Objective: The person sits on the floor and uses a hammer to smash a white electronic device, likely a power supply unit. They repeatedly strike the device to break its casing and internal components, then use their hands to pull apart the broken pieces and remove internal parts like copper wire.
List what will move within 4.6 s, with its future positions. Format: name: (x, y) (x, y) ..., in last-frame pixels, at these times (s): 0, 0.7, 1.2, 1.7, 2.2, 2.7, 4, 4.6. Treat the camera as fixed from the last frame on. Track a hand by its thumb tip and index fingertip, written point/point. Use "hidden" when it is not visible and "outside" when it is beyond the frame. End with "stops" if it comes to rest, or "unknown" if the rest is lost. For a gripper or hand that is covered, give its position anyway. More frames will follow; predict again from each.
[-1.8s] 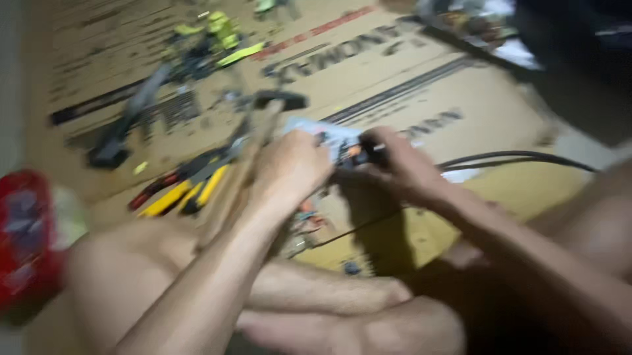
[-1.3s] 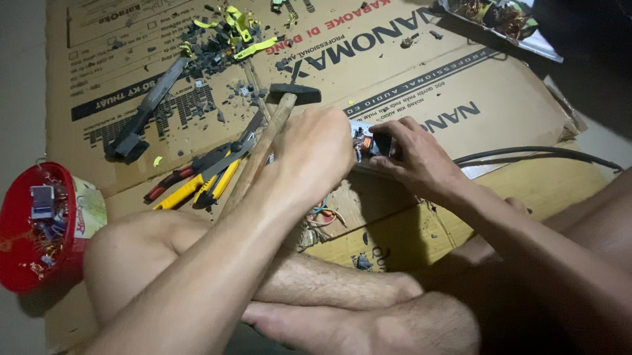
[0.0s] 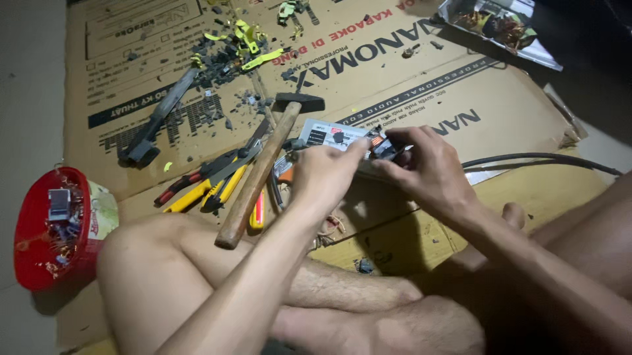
small transformer with copper coil: (387, 147) (393, 132) (392, 174) (390, 164) (376, 191) hidden (417, 164) (394, 204)
strand of copper wire: hidden hidden hidden hidden (356, 158) (384, 142) (392, 179) (374, 182)
left hand: (373, 153)/(361, 176) (362, 133)/(362, 135) (321, 134)/(324, 138) (347, 107)/(349, 114) (335, 95)/(344, 107) (390, 95)/(395, 115) (378, 183)/(380, 198) (321, 141)/(327, 156)
right hand: (376, 168)/(386, 135) (406, 135)/(397, 142) (406, 153)/(397, 169) (418, 145)/(412, 161) (391, 169)/(392, 180) (403, 147)/(407, 164) (448, 137)/(420, 176) (411, 155)/(411, 200)

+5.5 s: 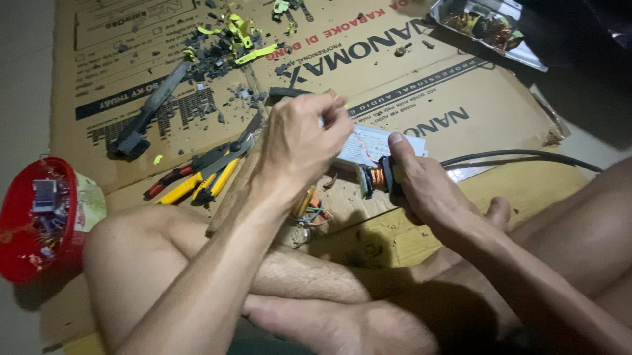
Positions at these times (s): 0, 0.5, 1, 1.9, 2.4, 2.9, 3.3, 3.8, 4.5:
small transformer with copper coil: (376, 177) (405, 152) (389, 151) (401, 157) (427, 149) (425, 139) (421, 138) (420, 117) (421, 120)
strand of copper wire: (361, 146) hidden hidden (372, 116) (376, 117) (362, 143) (379, 135) (394, 139) (409, 147)
left hand: (344, 112)/(331, 133) (416, 155)/(405, 179) (348, 203)/(336, 213) (356, 108)/(332, 116) (333, 78)/(313, 86) (314, 141)/(302, 121) (381, 146)/(397, 112) (382, 147)/(387, 163) (397, 160)/(392, 175)
right hand: (394, 138)/(395, 182) (416, 116)/(403, 164) (405, 127)/(388, 162) (433, 109)/(394, 143) (479, 139)/(450, 135) (464, 152)/(462, 126) (452, 155)/(455, 128) (431, 139)/(453, 119) (433, 145)/(458, 117)

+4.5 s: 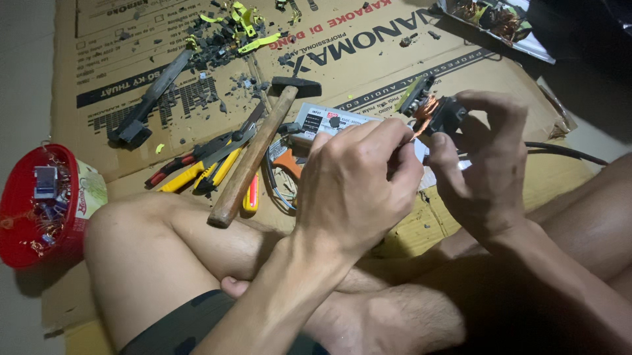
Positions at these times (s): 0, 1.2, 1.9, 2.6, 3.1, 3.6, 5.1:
small transformer with copper coil: (429, 107) (377, 144) (371, 144) stops
wooden-handled hammer: (258, 147) (263, 137) (192, 154) (180, 165) (210, 169) (214, 167) (226, 150)
yellow and red screwdriver: (251, 190) (251, 190) (251, 190) (257, 145) (433, 80) (423, 81) (398, 74)
strand of copper wire: (417, 133) (333, 183) stops
left hand: (404, 146)/(399, 162) (282, 158)/(263, 157) (206, 137)/(212, 151) (177, 138)/(204, 154) (208, 145)/(227, 159) (213, 146)/(231, 159) (241, 147)/(240, 146)
right hand: (440, 133)/(467, 104) (379, 163)/(390, 132) (283, 202)/(293, 201) (254, 162)/(247, 144) (405, 89)/(420, 85) (411, 89)/(413, 89) (383, 112)/(388, 103)

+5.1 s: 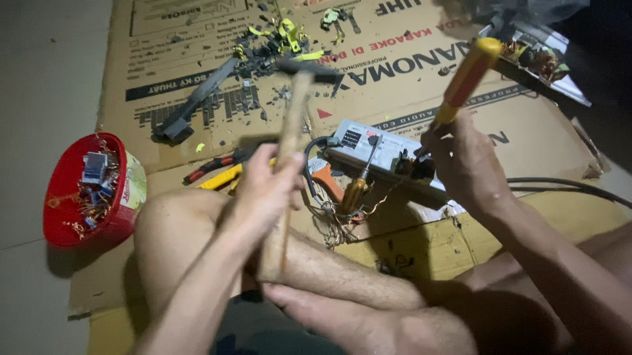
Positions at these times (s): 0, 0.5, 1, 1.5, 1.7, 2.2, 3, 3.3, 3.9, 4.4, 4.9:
wooden-handled hammer: (287, 158) (396, 90) (380, 111) (421, 108) (432, 32) (481, 26) (478, 96) outside (344, 162) (323, 146) (305, 174)
yellow and red screwdriver: (452, 104) (443, 101) (445, 105) (437, 112) (435, 110) (441, 114) (446, 124) (455, 116) (492, 114) (568, 120) (486, 122)
left hand: (301, 156)/(294, 155) (395, 133)/(381, 160) (360, 176)/(355, 174) (412, 172)/(400, 177) (448, 76)/(421, 100) (514, 67)/(440, 68) (478, 148)/(449, 171) (525, 19)/(479, 32) (355, 178)/(342, 183) (330, 158)/(318, 150) (404, 182)/(409, 153)
right hand: (432, 137)/(436, 129) (427, 138)/(431, 140) (427, 148)/(432, 134) (426, 144)/(427, 133) (426, 145)/(426, 129) (419, 167)/(437, 149) (425, 162)/(434, 153) (435, 165)/(441, 151) (450, 141)/(450, 144) (501, 130)/(495, 138) (473, 149)/(463, 167)

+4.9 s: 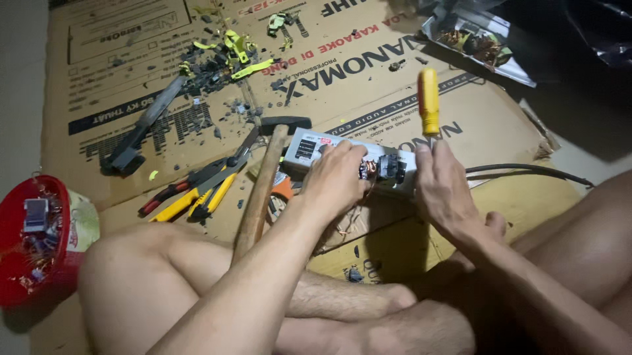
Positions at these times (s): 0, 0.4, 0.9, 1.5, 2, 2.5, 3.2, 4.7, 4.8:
small transformer with copper coil: (375, 169) (338, 153) (330, 167) (336, 179) (327, 168) (327, 191) (325, 199) (393, 178) (392, 183)
yellow and red screwdriver: (431, 120) (401, 108) (399, 141) (415, 135) stops
orange-handled tool: (283, 187) hidden hidden hidden hidden hidden hidden (285, 207) (283, 199)
strand of copper wire: (354, 214) (352, 202) (354, 219) (356, 242) (342, 234) (354, 252) (336, 243) (358, 277) (358, 277)
left hand: (363, 187)/(365, 157) (356, 168)/(331, 143) (342, 188)/(324, 147) (349, 195)/(338, 158) (338, 175)/(337, 154) (341, 192)/(339, 194) (336, 207)/(332, 191) (291, 207)/(290, 206) (298, 208)/(287, 197)
right hand: (421, 149)/(416, 167) (392, 150)/(409, 150) (399, 150)/(416, 152) (354, 172)/(359, 180) (358, 163)/(353, 159) (354, 181)/(358, 184) (349, 187)/(348, 196) (407, 166)/(392, 168) (399, 171)/(389, 178)

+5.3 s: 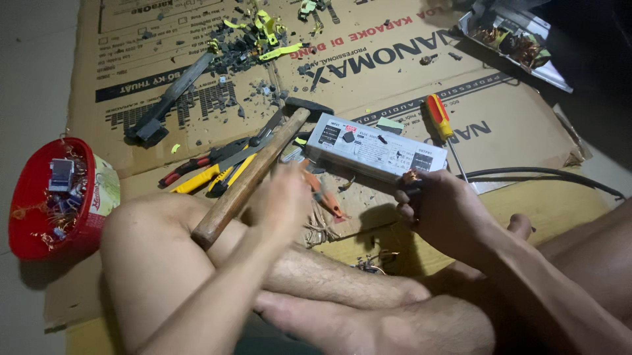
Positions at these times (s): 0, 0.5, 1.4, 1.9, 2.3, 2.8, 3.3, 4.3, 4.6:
small transformer with copper coil: (411, 183) (388, 160) (402, 166) (428, 172) (425, 173) (427, 176) (427, 182) (419, 181) (418, 181)
red and black handled pliers: (207, 159) (218, 159) (199, 81) (374, 182) (379, 186) (385, 199) (303, 155) (348, 166) (376, 188)
left hand: (308, 183)/(309, 183) (202, 174)/(201, 172) (210, 118)/(203, 81) (360, 209)/(351, 190) (359, 211)/(353, 190) (379, 222)/(376, 238) (310, 182)/(304, 183) (337, 195)/(325, 180) (359, 205)/(344, 193)
right hand: (420, 173)/(403, 183) (402, 143)/(387, 162) (417, 147)/(396, 168) (444, 159)/(409, 156) (438, 161)/(404, 159) (436, 164)/(422, 174) (436, 166)/(410, 181) (431, 160)/(409, 179) (426, 162)/(405, 179)

